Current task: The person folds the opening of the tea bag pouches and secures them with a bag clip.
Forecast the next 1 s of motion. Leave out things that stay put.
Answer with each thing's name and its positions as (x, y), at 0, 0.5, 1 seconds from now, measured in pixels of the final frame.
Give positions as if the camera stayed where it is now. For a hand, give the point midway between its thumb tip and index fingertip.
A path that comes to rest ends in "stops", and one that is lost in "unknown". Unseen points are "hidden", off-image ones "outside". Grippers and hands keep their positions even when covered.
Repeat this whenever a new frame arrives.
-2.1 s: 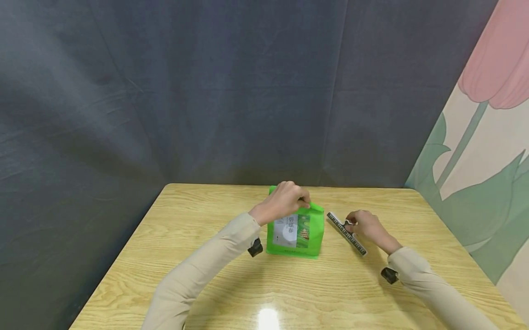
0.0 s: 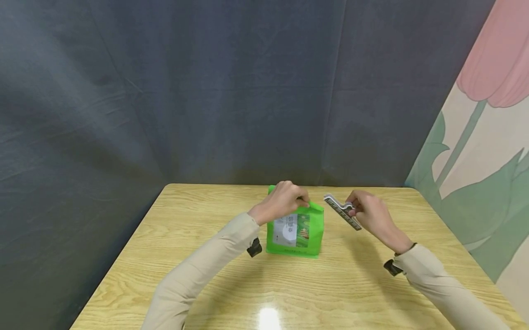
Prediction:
piano-key patterned bag clip: (343, 212) (338, 215) (331, 213)
right hand: (358, 208) (349, 211) (343, 208)

